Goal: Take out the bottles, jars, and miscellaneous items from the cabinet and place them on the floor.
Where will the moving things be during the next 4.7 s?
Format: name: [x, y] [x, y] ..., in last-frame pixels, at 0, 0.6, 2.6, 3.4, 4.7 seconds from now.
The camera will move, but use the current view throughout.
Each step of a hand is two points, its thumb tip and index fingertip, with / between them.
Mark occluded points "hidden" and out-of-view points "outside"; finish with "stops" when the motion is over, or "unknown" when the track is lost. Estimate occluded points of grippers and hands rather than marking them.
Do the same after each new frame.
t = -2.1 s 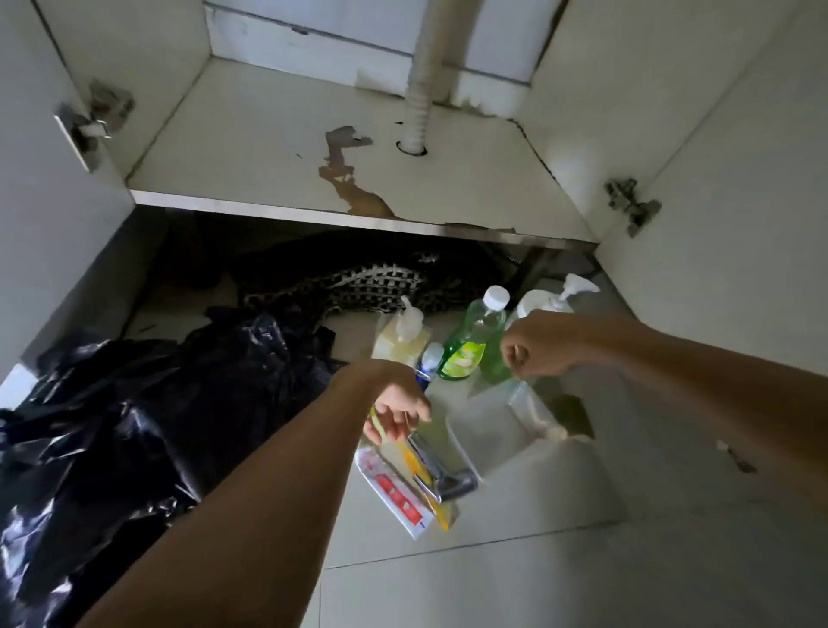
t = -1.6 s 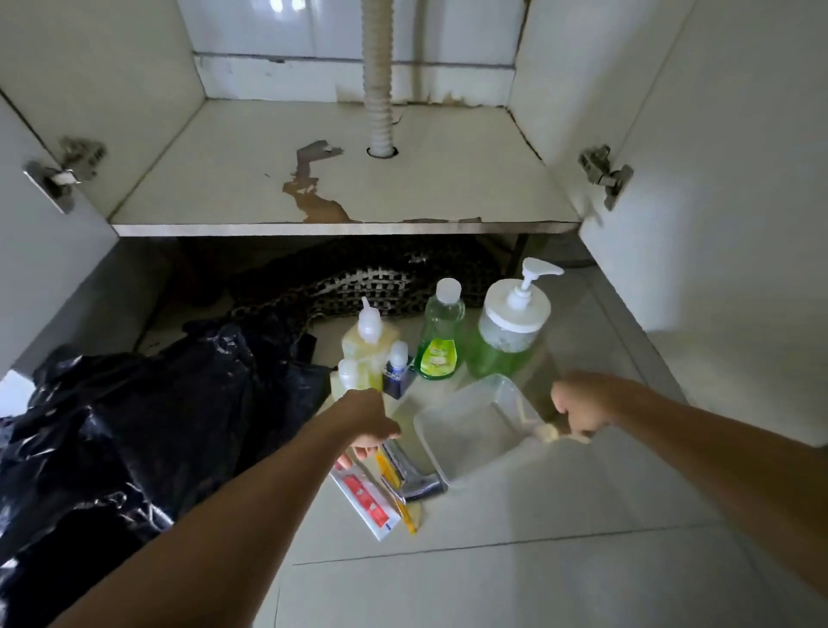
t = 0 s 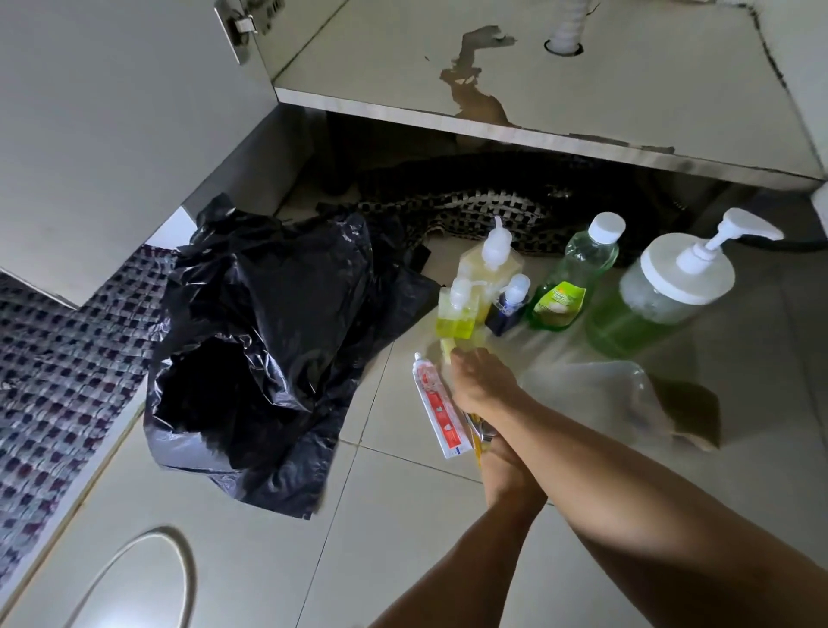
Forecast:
clear plastic container: [589, 401] [589, 401] [589, 401] [589, 401] [575, 412]
red and white toothpaste tube: [440, 408] [440, 408] [433, 324] [529, 400] [544, 378]
yellow toothbrush: [466, 408] [513, 343] [529, 427] [529, 427] [533, 444]
chrome sprayer head: [481, 425] [540, 360] hidden [573, 437] [612, 397]
right hand: [459, 375]/[456, 354] [516, 338]/[504, 312] [443, 316]/[445, 328] [576, 376]/[561, 367] [708, 452]/[712, 430]

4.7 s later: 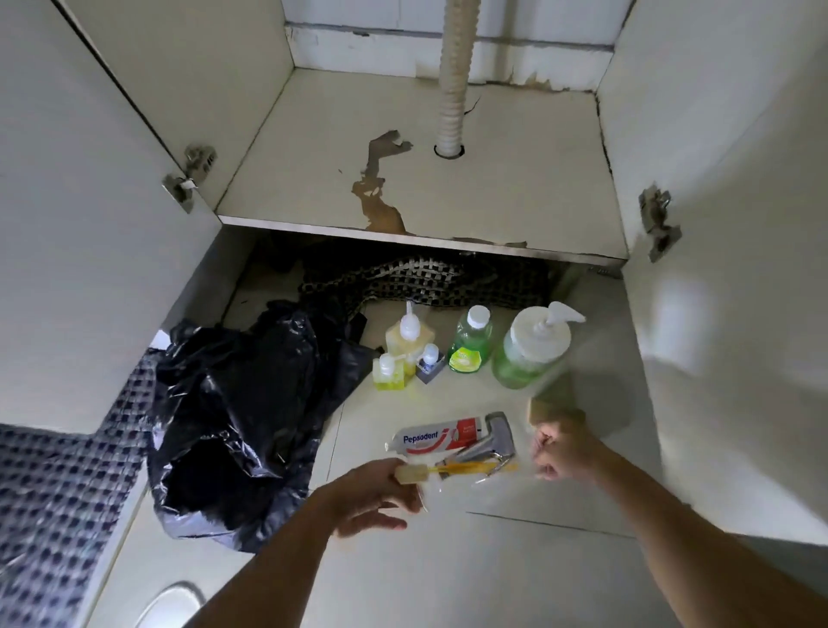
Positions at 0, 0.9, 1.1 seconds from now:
yellow toothbrush: [455, 469] outside outside

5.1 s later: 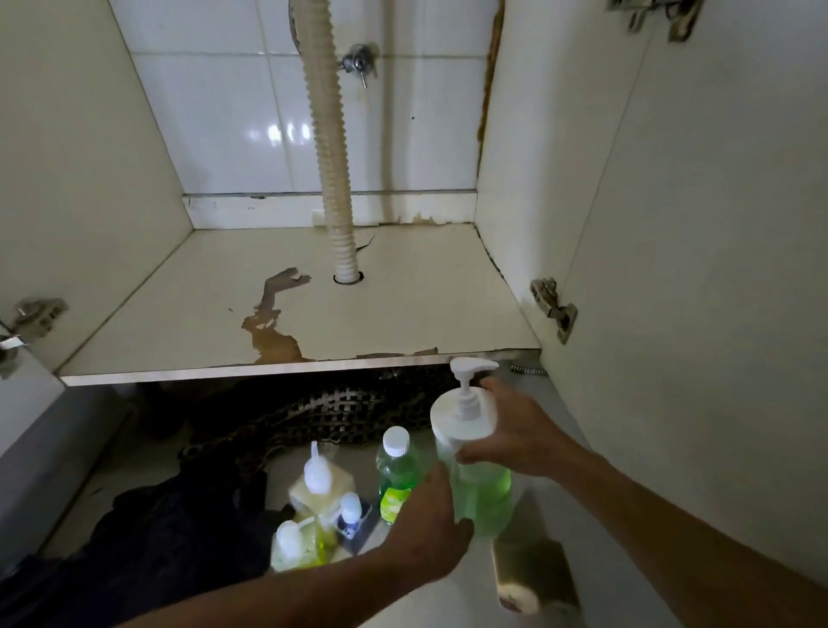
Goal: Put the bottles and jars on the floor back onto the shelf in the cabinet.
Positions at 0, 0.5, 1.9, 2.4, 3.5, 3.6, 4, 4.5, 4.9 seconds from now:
large pump bottle of green soap: [471, 456] [468, 311] [484, 235] stops
green dish soap bottle: [399, 477] [399, 477] [399, 477] [399, 477] [399, 479] [401, 479] [398, 476] [428, 445] [452, 354]
cream-colored square pump bottle: [321, 489] [321, 489] [321, 489] [321, 489] [322, 487] [321, 487] [323, 486] [305, 458] [315, 387]
left hand: [466, 511]/[460, 467] [479, 329]/[432, 276] [462, 256]/[467, 229] [374, 368]/[392, 366] [320, 515]/[332, 466] [308, 512]/[328, 460] [304, 519]/[328, 462] [296, 478]/[297, 427] [298, 390]/[307, 350]
right hand: [455, 457]/[470, 404] [451, 285]/[472, 229] [496, 229]/[501, 183] [466, 439]/[460, 411] [388, 479]/[392, 449] [391, 478]/[395, 449] [391, 478]/[391, 448] [427, 441]/[423, 422] [442, 332]/[452, 293]

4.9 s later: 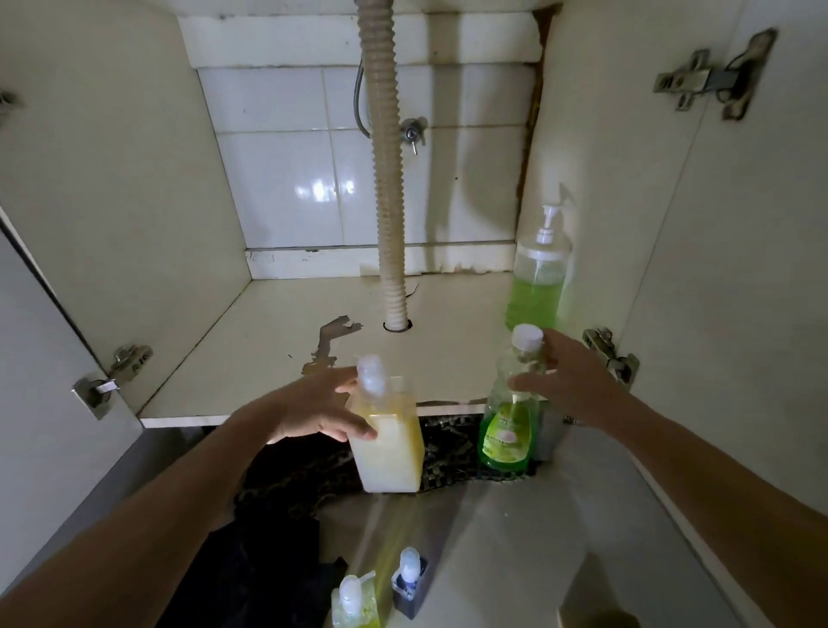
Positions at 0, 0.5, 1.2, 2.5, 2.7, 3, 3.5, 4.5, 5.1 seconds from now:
green dish soap bottle: [512, 404] [502, 316] [488, 284] stops
cream-colored square pump bottle: [384, 435] [421, 341] [441, 305] stops
small yellow pump bottle: [354, 605] hidden hidden [355, 609] [357, 607] [360, 603] [374, 517] [373, 326] [372, 321]
small blue pump bottle: [410, 584] hidden hidden [410, 583] [411, 583] [410, 597] [443, 514] [402, 326] [399, 324]
left hand: [368, 438]/[374, 398] [429, 346]/[408, 314] [446, 311]/[432, 277] outside/[344, 590] outside/[348, 600] [350, 627]/[350, 590] [364, 524]/[368, 499] [371, 333]/[363, 306] [367, 329]/[363, 306]
right hand: [505, 382]/[512, 343] [496, 297]/[505, 267] [483, 260]/[488, 237] [421, 598]/[412, 548] [421, 595]/[412, 545] [421, 600]/[412, 577] [445, 518]/[455, 506] [411, 318]/[410, 313] [412, 317]/[413, 302]

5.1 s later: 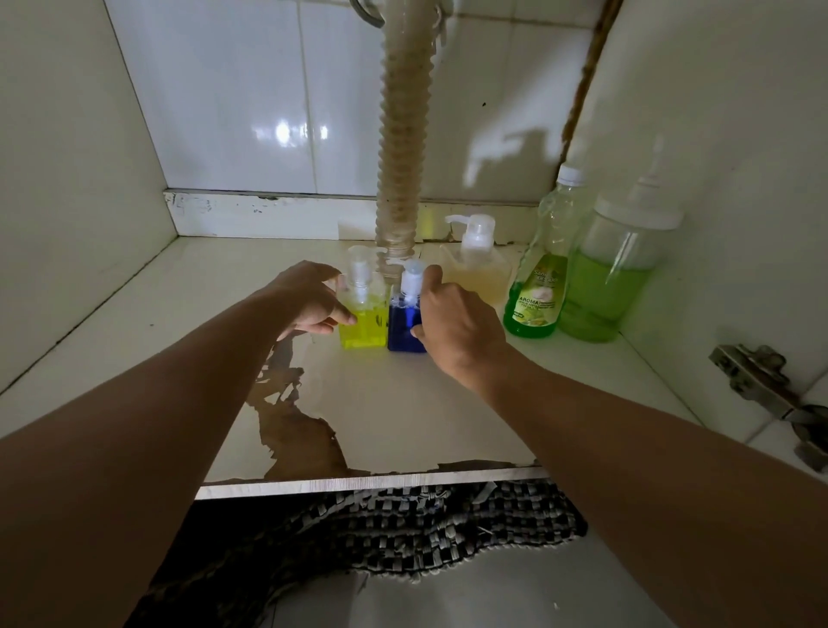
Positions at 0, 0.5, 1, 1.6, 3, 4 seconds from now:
brown sponge: hidden hidden hidden outside [618, 401] [637, 409]
left hand: [355, 325]/[346, 285] [359, 328]/[326, 277] [403, 375]/[389, 338] [489, 555]/[472, 454] [497, 581]/[470, 454] outside
right hand: [428, 309]/[431, 285] [412, 314]/[423, 304] [524, 431]/[542, 443] outside [589, 413]/[578, 390] unknown

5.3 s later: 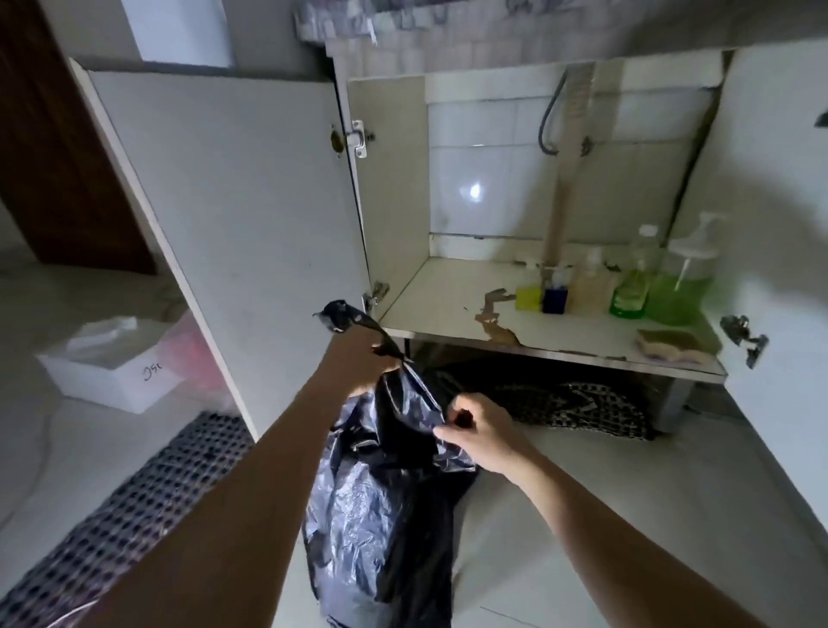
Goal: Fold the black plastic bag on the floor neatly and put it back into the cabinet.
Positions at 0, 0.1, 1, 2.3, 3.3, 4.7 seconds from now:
black plastic bag: [386, 486] [388, 473] [372, 409] [576, 390] [619, 429] [655, 575]
left hand: [397, 359]/[390, 358] [412, 333]/[412, 333] [338, 306]/[342, 301] [521, 306]/[518, 288] [535, 362]/[547, 352] outside
right hand: [433, 427]/[449, 420] [439, 430]/[458, 412] [343, 425]/[394, 380] [727, 346]/[719, 343] [748, 334]/[773, 344] outside

